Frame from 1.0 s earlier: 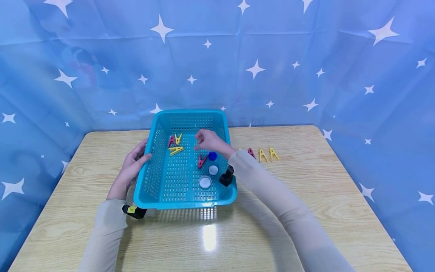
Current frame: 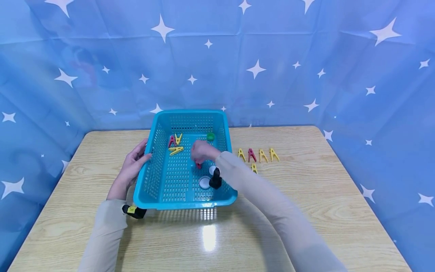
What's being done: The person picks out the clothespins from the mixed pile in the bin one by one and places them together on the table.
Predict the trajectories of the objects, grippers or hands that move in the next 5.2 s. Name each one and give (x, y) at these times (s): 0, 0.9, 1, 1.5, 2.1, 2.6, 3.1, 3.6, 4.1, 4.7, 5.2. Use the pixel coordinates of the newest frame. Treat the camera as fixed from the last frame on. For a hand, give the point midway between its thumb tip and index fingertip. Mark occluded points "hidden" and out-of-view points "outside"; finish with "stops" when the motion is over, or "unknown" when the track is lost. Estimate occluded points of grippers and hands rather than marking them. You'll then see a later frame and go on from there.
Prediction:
red clothespin: (198, 165) (189, 163) (189, 163) (190, 166) (185, 164) (182, 155) (186, 148) (195, 138) (211, 132) (242, 135) (261, 144)
right hand: (200, 157) (190, 154) (190, 156) (193, 163) (194, 163) (189, 156) (194, 149) (203, 140) (220, 135) (249, 139) (268, 148)

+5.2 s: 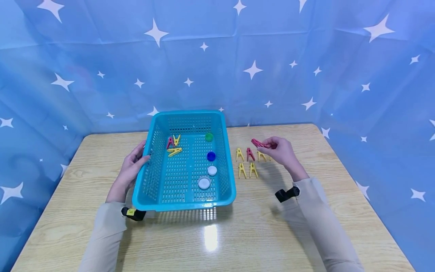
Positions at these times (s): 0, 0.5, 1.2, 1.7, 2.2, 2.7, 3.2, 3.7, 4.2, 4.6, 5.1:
red clothespin: (259, 144) (266, 158) (267, 167) (264, 169) stops
right hand: (266, 148) (274, 162) (274, 171) (270, 175) (270, 175) (267, 154) (246, 141) (224, 130) (202, 130) (187, 131) (177, 137)

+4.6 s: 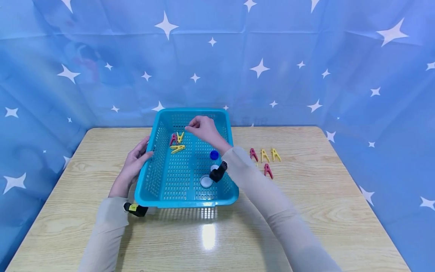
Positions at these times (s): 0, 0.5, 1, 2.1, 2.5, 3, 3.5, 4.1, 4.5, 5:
yellow clothespin: (178, 148) (178, 148) (178, 148) (175, 154) (176, 154) (176, 154) (181, 150) (185, 136) (193, 132) (211, 126)
right hand: (192, 128) (181, 134) (179, 142) (185, 151) (183, 150) (183, 151) (186, 150) (193, 138) (201, 134) (216, 129)

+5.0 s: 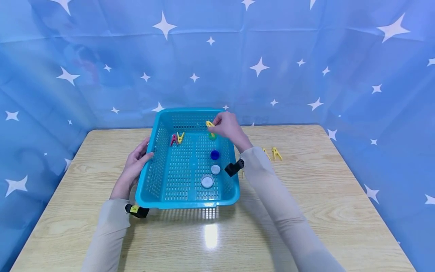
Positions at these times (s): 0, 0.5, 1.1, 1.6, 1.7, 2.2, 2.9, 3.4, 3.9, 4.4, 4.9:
yellow clothespin: (211, 126) (232, 125) (261, 132) (279, 143) (280, 146) (280, 159) (280, 168) stops
right hand: (216, 129) (239, 128) (267, 135) (285, 147) (287, 150) (287, 164) (287, 170) (286, 170) (281, 150) (259, 136) (231, 126)

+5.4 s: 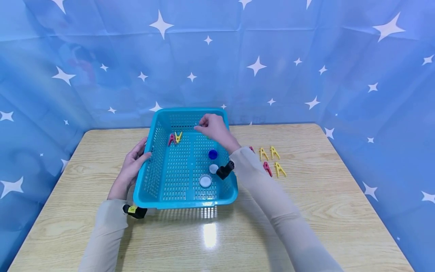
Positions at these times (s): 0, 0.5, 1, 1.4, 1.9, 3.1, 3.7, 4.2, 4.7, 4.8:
right hand: (202, 127) (184, 134) (176, 139) (171, 139) (174, 137) (175, 144) (173, 143) (179, 145) stops

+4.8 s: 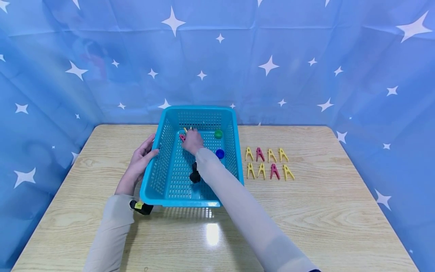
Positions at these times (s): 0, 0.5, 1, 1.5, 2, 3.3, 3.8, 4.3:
red clothespin: (183, 138) (183, 139) (189, 125) (198, 117) (212, 115) (268, 154) (267, 178) (268, 189)
right hand: (190, 141) (190, 143) (195, 131) (203, 121) (218, 119) (273, 159) (273, 183) (273, 194)

